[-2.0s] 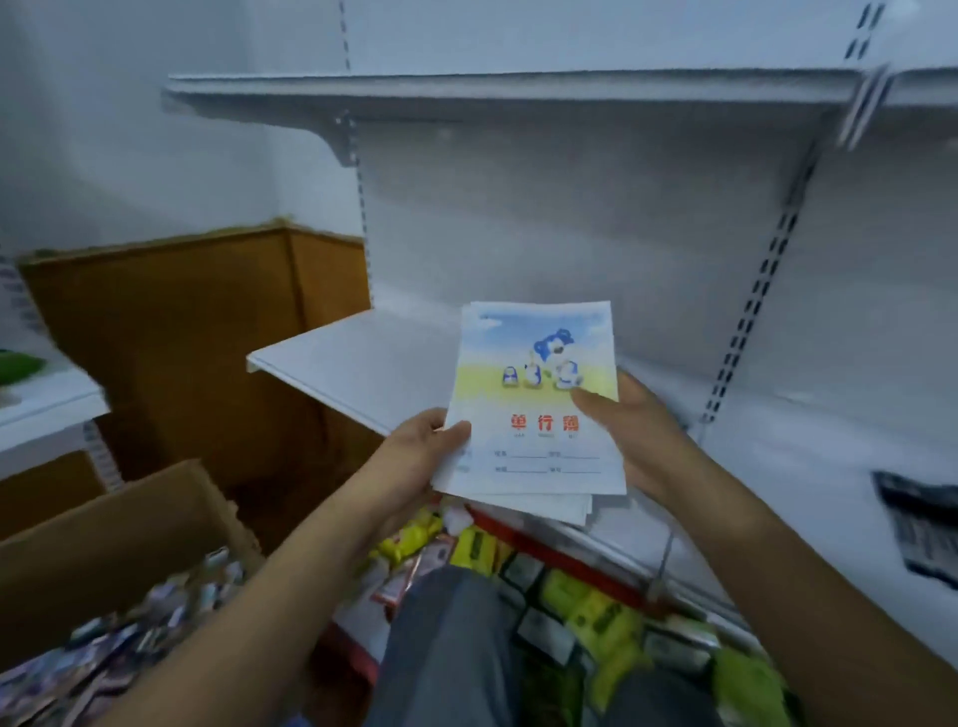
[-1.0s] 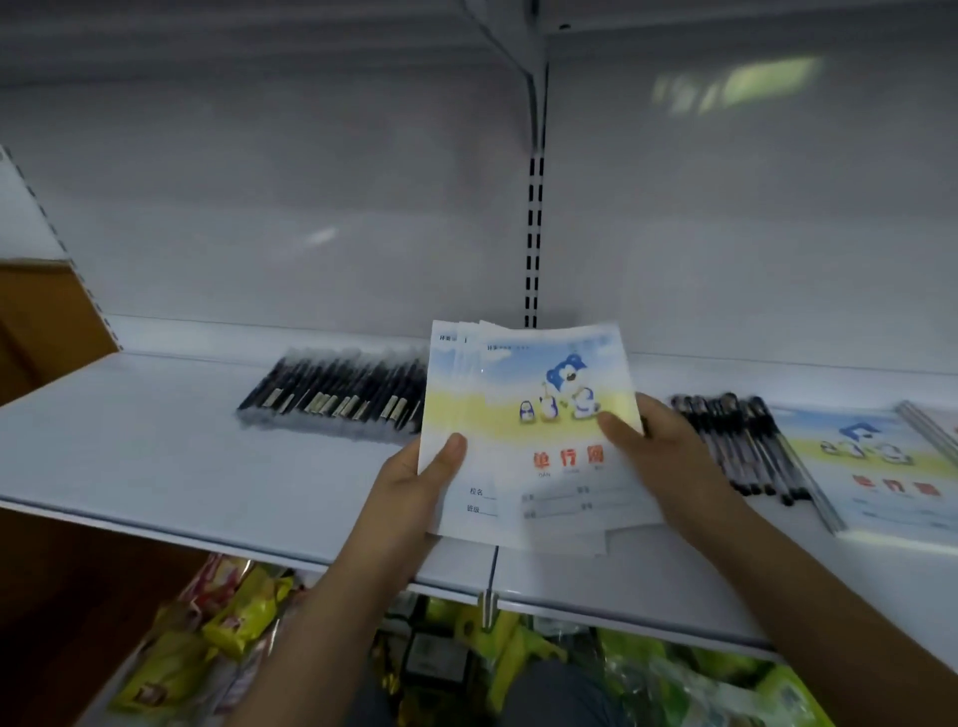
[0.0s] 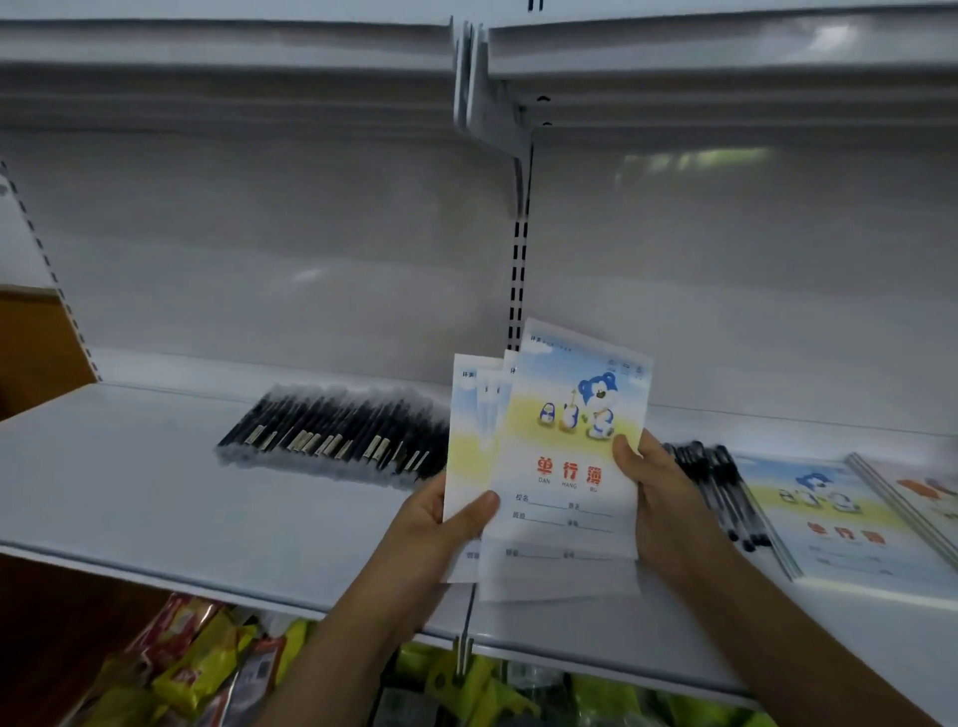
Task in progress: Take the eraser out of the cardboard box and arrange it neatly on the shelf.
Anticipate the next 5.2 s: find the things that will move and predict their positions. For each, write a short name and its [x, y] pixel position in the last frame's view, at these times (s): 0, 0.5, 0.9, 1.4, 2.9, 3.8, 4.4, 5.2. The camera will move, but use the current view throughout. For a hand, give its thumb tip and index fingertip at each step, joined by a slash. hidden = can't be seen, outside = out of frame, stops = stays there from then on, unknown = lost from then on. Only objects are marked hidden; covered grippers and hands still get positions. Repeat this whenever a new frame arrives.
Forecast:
stack of cartoon exercise books: [557, 462] [580, 457] [591, 465] [725, 446] [860, 520] [862, 522] [841, 520] [875, 502]
left hand: [494, 498]/[496, 469] [521, 489]/[515, 446] [526, 501]/[534, 475] [659, 487]/[653, 437] [832, 574]/[810, 551] [814, 576]/[793, 556] [842, 584]/[796, 529] [756, 534]/[717, 457]
right hand: [609, 442]/[592, 418] [639, 420]/[626, 400] [636, 449]/[633, 441] [785, 429]/[777, 412] [942, 532]/[926, 491] outside/[948, 520] [889, 493]/[879, 465] [753, 472]/[747, 446]

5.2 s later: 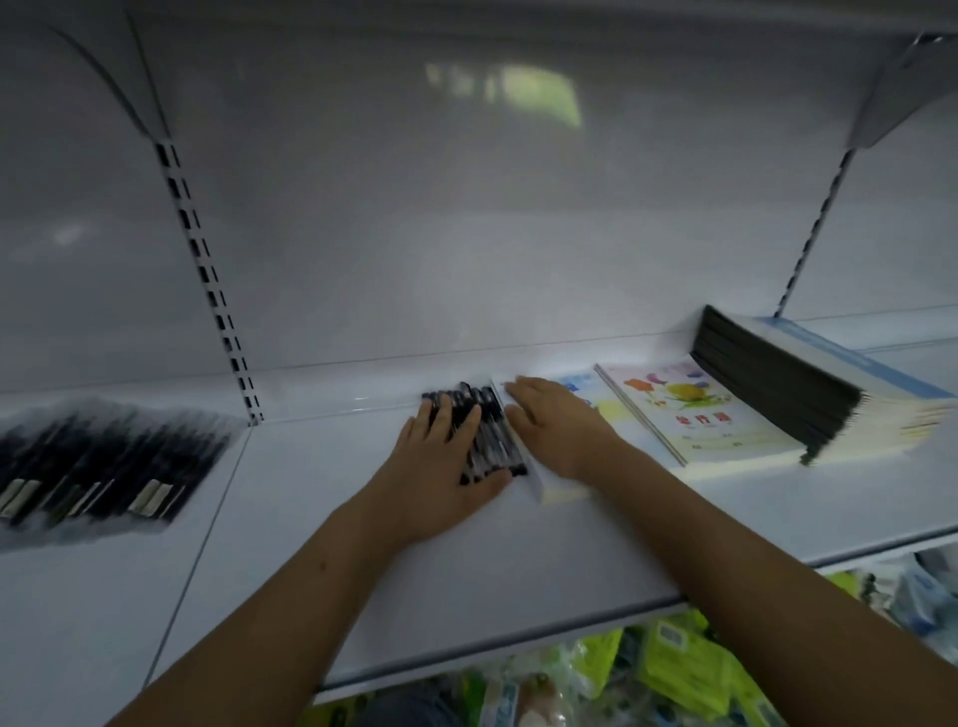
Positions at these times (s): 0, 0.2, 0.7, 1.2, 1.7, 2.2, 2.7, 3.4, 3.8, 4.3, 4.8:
left hand: [508, 467]/[477, 397] [459, 470]/[428, 396] unknown
right hand: [509, 404]/[508, 378] [499, 388]/[499, 373] outside unknown

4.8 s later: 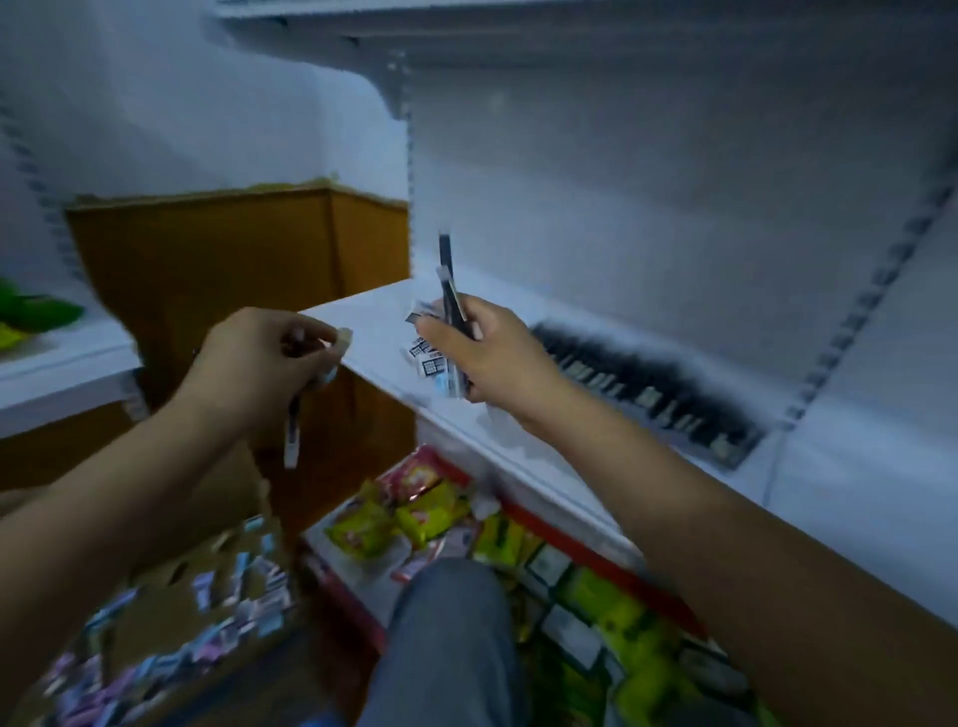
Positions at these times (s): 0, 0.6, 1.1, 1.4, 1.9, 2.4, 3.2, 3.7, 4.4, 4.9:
black pen with clear cap: [293, 427] [667, 468] [702, 490] [685, 486] [771, 442] [902, 553] [871, 480] [698, 345] [745, 390] hidden
black pen with clear cap: [448, 277] [845, 492] [875, 539] [875, 539] [955, 544] outside outside [825, 444] [757, 456] [755, 457]
black pen with clear cap: [455, 315] [635, 414] [786, 496] [877, 546] [877, 546] [910, 568] [892, 498] [705, 350] [751, 395] hidden
tan pencil sharpener: [343, 337] [765, 515] stops
left hand: [348, 342]/[347, 335] [751, 508]/[789, 490] [712, 508]/[719, 459] [666, 484]/[666, 472] [744, 427]/[742, 415] [918, 591]/[902, 570] [913, 490]/[899, 508] [710, 341]/[712, 352] [759, 390]/[764, 354] [769, 446]/[789, 416]
right hand: [420, 320]/[421, 325] [836, 522]/[840, 493] [839, 573]/[865, 453] [936, 527]/[920, 479] outside outside outside [839, 405]/[819, 421] [766, 442]/[774, 447] [796, 445]/[792, 444]

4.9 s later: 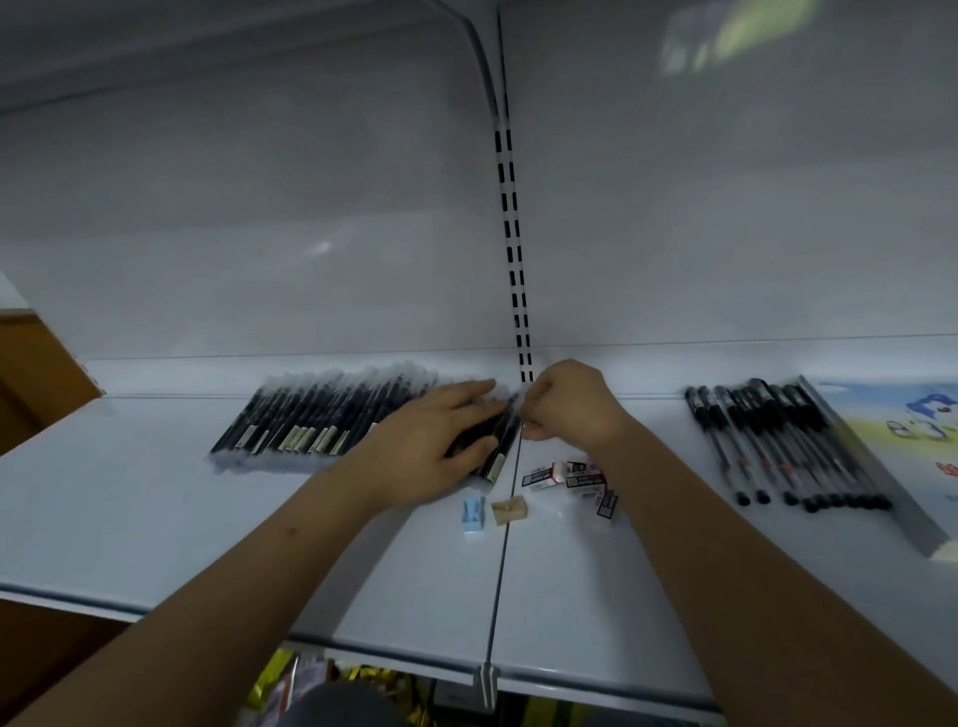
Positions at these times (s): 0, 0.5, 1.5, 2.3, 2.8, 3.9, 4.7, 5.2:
white eraser in black-labelled sleeve: [539, 477] [539, 477] [528, 421] [548, 409] [546, 406] stops
white eraser in black-labelled sleeve: [584, 480] [584, 480] [604, 417] [566, 407] [561, 408] stops
white eraser in black-labelled sleeve: [573, 468] [573, 468] [573, 468] [573, 468] [594, 391] [582, 402] [572, 401] [573, 405]
white eraser in black-labelled sleeve: [608, 504] [608, 504] [608, 504] [608, 504] [608, 504] [612, 386] [588, 399] hidden
light blue pencil sharpener: [473, 514] [460, 496] [454, 517] hidden hidden hidden hidden [446, 509]
pink pencil sharpener: hidden hidden [591, 467] [591, 467] [591, 467] [591, 467] [591, 467] [620, 447]
left hand: [492, 436]/[505, 393] [481, 476]/[498, 423] [548, 429]/[552, 401] [570, 419]/[581, 388] [557, 415]/[571, 393] [553, 425]/[574, 403] [546, 410]/[550, 391] [472, 525]/[456, 505]
right hand: [531, 413]/[531, 411] [527, 400]/[519, 375] [606, 435]/[606, 412] [570, 427]/[574, 419] [575, 416]/[585, 382] [600, 406]/[617, 381] [567, 420]/[573, 396] [554, 467]/[581, 446]

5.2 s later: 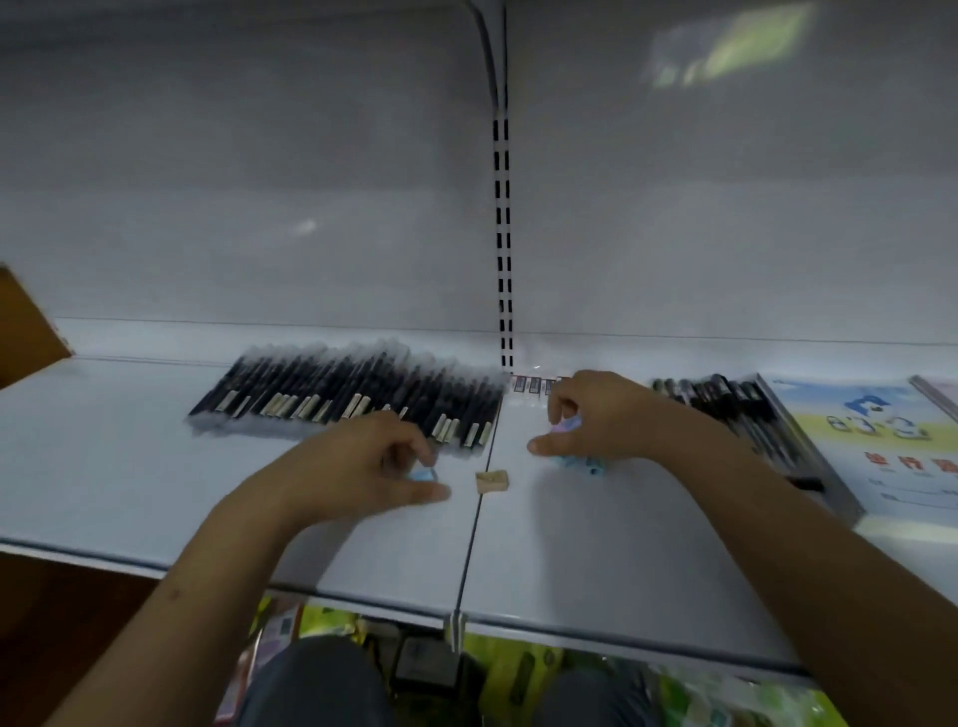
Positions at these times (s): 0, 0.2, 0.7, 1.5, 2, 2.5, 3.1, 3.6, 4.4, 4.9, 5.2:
light blue pencil sharpener: [424, 475] [429, 477] [580, 408] [566, 417] [570, 419] [573, 417] [575, 418] [581, 415] [597, 382] stops
tan pencil sharpener: [493, 481] [493, 481] [493, 481] [493, 481] [493, 481] [493, 481] [493, 481] [493, 481] [552, 442] [587, 418] [601, 422]
pink pencil sharpener: [591, 426] [601, 421] [626, 407] [613, 418] [605, 425] [606, 422] [594, 421] [598, 416] [613, 381] stops
purple pencil sharpener: [566, 424] [561, 424] [613, 402] [614, 404] [614, 406] [621, 405] [628, 421] [630, 408] [630, 382] stops
light blue pencil sharpener: [585, 459] [585, 459] [585, 459] [585, 459] [585, 459] [585, 459] [585, 459] [585, 459] [598, 454] [612, 416] [620, 396]
light blue pencil sharpener: [593, 466] [593, 466] [593, 466] [593, 466] [593, 466] [593, 466] [593, 466] [593, 466] [603, 468] [639, 411] [627, 404]
left hand: [448, 490]/[434, 473] [440, 486]/[432, 480] [572, 395]/[580, 401] [572, 423]/[579, 405] [577, 427]/[585, 405] [611, 435]/[616, 415] [596, 428]/[597, 414] [604, 430]/[605, 408] [546, 491]/[548, 456] [587, 402]/[591, 405] [600, 404]/[610, 403]
right hand: [528, 443]/[554, 426] [536, 450]/[546, 438] [601, 434]/[591, 409] [607, 420]/[608, 417] [603, 384]/[599, 388] [620, 405]/[615, 401] [622, 425]/[617, 409] [615, 430]/[613, 397] [590, 490]/[582, 442] [622, 391]/[622, 389] [629, 374]/[624, 395]

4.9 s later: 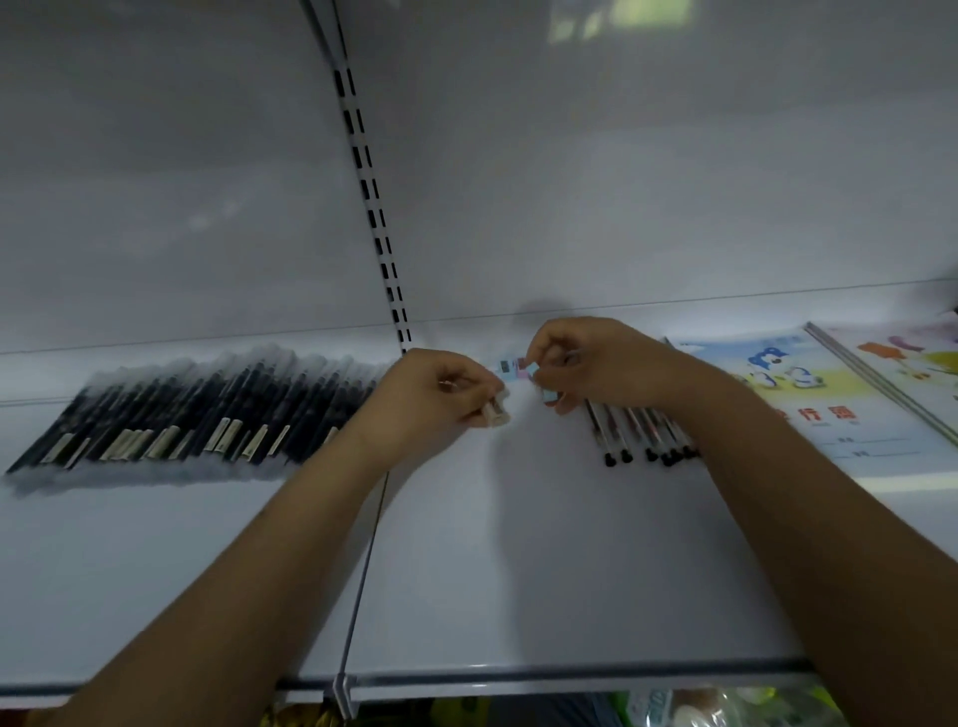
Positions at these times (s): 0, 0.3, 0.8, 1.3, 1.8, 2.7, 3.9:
tan pencil sharpener: [493, 411] [510, 412] [512, 418] [512, 418] [515, 416] [516, 380] hidden
light blue pencil sharpener: [524, 403] [531, 379] [515, 365] [480, 409] [494, 419] [504, 382] hidden
light blue pencil sharpener: [549, 394] [538, 388] [550, 375] [562, 362] [554, 363] [542, 365] hidden
left hand: [490, 393]/[497, 395] [508, 391]/[519, 389] [519, 375]/[513, 358] [480, 417]/[487, 392] [522, 423]/[530, 401] [527, 391]/[526, 377] unknown
right hand: [528, 375]/[528, 373] [536, 355]/[534, 378] [521, 353]/[504, 361] [539, 369]/[536, 361] [547, 407]/[536, 397] [553, 358]/[538, 360] unknown

